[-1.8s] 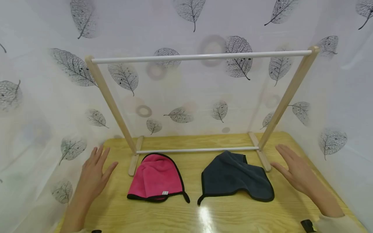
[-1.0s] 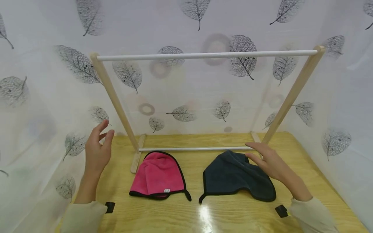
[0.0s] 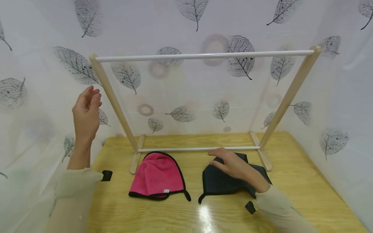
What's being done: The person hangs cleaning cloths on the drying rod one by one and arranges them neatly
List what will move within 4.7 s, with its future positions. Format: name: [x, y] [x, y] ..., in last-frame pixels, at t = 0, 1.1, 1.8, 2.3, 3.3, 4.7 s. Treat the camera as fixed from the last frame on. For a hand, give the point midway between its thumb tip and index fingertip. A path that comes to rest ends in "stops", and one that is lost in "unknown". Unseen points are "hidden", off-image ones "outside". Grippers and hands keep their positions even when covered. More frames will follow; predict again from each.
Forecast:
dark gray cleaning cloth: [234, 181] [234, 181] [239, 172] [241, 172] [229, 183] [222, 165]
left hand: [93, 89] [101, 76] [103, 76] stops
right hand: [208, 160] [202, 175] [203, 179] [205, 181] [211, 166] [232, 131]

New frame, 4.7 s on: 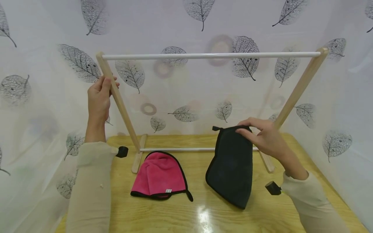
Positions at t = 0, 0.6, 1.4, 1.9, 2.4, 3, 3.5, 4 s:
dark gray cleaning cloth: [232, 166] [236, 152] [247, 125] [256, 104] [261, 91] [264, 81] [262, 83] [261, 86]
right hand: [237, 131] [246, 116] [261, 80] [271, 55] [275, 35] [277, 27] [275, 33] [274, 36]

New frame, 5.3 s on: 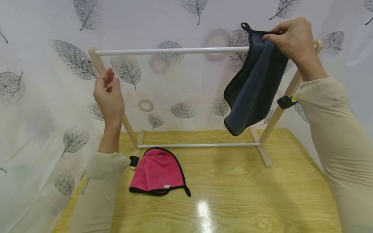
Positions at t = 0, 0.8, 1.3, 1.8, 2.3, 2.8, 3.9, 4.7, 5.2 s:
dark gray cleaning cloth: [256, 83] [257, 84] [257, 84] [256, 84] [257, 84] [257, 84] [246, 83] [225, 78] [219, 71]
left hand: [114, 73] [195, 84] [219, 84] [231, 78] [238, 77] [239, 90] [205, 92] [179, 54] [173, 33]

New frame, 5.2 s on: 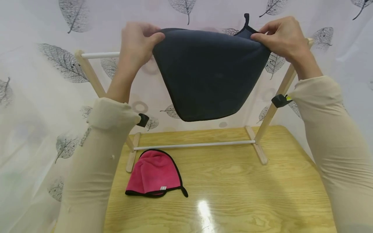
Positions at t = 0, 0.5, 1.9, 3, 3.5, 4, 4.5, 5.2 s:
left hand: [162, 33] [160, 28] [158, 50] [167, 44] [166, 50] [165, 51] [164, 50] [159, 49]
right hand: [256, 37] [255, 39] [256, 38] [254, 40] [257, 46] [256, 44] [256, 48] [258, 44]

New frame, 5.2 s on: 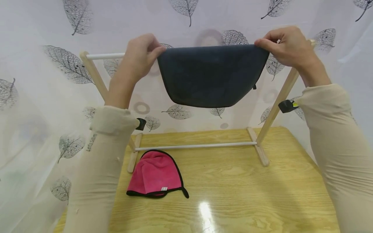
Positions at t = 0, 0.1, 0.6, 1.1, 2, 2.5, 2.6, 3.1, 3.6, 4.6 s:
dark gray cleaning cloth: [210, 69] [211, 69] [211, 68] [211, 68] [211, 69] [208, 69] [208, 69] [206, 69] [192, 69] [170, 70]
left hand: [161, 50] [161, 51] [163, 53] [161, 48] [159, 59] [152, 51] [152, 52] [151, 57] [137, 55] [115, 58]

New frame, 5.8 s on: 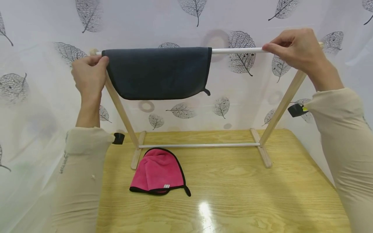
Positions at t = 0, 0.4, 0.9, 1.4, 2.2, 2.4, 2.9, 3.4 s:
left hand: [103, 54] [99, 55] [97, 55] [92, 52] [96, 50] [97, 49] [100, 50] [100, 49]
right hand: [267, 48] [268, 47] [267, 48] [268, 48] [274, 42] [282, 40] [281, 57] [253, 89]

